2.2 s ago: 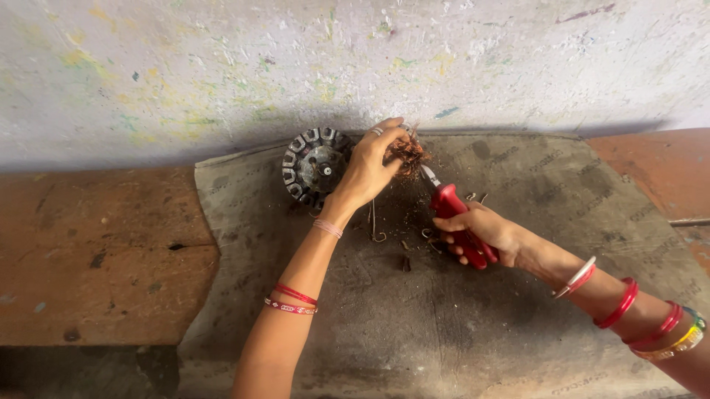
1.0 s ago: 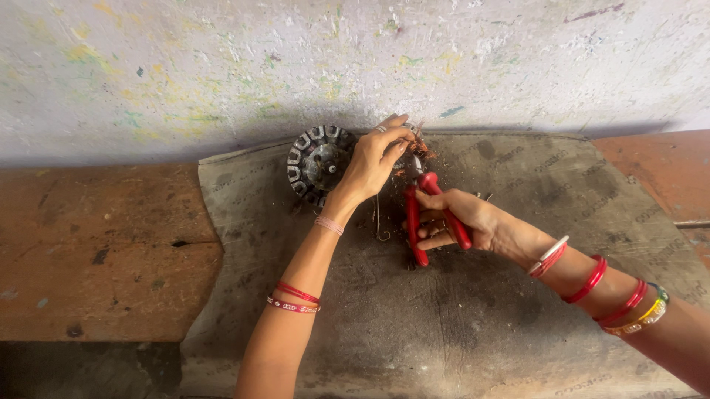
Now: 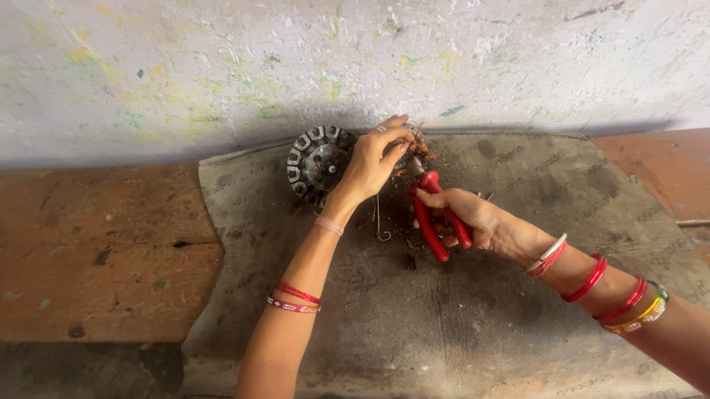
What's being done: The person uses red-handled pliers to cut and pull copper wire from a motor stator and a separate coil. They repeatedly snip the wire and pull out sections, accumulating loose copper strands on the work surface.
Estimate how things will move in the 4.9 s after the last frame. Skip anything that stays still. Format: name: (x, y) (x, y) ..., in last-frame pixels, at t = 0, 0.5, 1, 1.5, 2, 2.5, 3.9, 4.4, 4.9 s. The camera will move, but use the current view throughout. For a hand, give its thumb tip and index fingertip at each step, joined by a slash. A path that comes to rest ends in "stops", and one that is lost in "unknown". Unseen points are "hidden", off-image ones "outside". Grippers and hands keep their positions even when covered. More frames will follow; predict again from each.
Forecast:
red-handled pliers: (435, 206) (438, 207) (443, 208) (438, 212) (477, 188) (489, 201) (438, 205) stops
right hand: (419, 191)/(415, 210) (417, 200)/(417, 208) (421, 208)/(425, 213) (428, 195)/(415, 216) (484, 194)/(491, 193) (484, 203)/(502, 215) (427, 194)/(424, 212) stops

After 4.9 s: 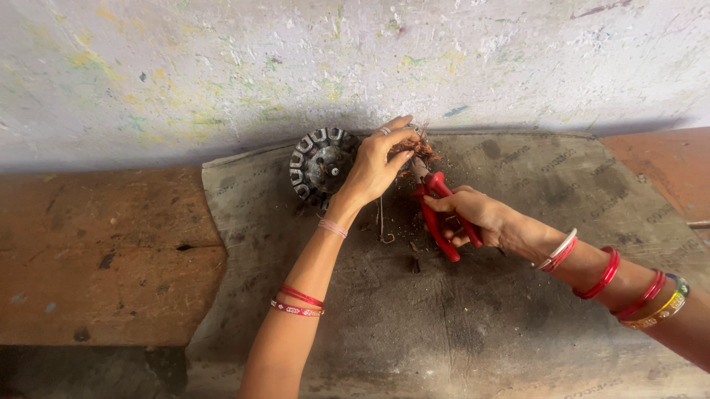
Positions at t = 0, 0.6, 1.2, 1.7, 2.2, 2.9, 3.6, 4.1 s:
red-handled pliers: (443, 206) (439, 209) (450, 217) (456, 228) stops
right hand: (428, 197)/(429, 216) (421, 213)/(418, 219) (427, 225)/(443, 233) (438, 185)/(447, 149) (416, 166)/(423, 110) (422, 157)/(426, 110) (429, 151)/(428, 113) (437, 142)/(432, 135)

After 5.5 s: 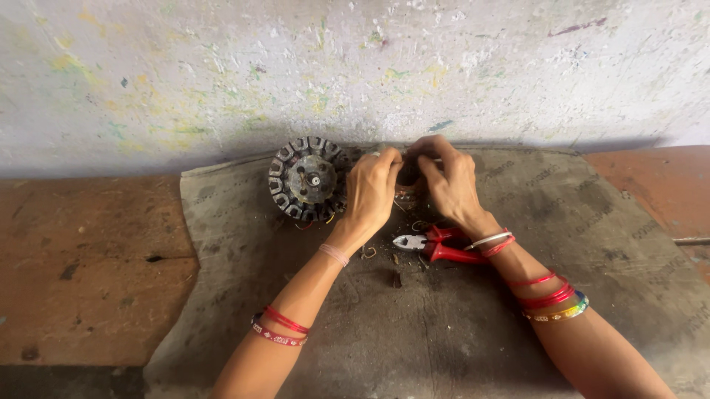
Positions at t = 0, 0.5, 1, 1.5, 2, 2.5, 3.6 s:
left hand: (397, 163)/(396, 163) (390, 147)/(392, 150) (391, 160)/(389, 155) (398, 166)/(393, 166) (385, 156)/(383, 149) (390, 157)/(384, 152) (391, 174)/(398, 175)
right hand: (424, 159)/(417, 147) (409, 174)/(409, 154) (408, 165)/(408, 159) (426, 154)/(421, 152) (427, 150)/(423, 145) (427, 156)/(429, 150) (445, 149)/(438, 145)

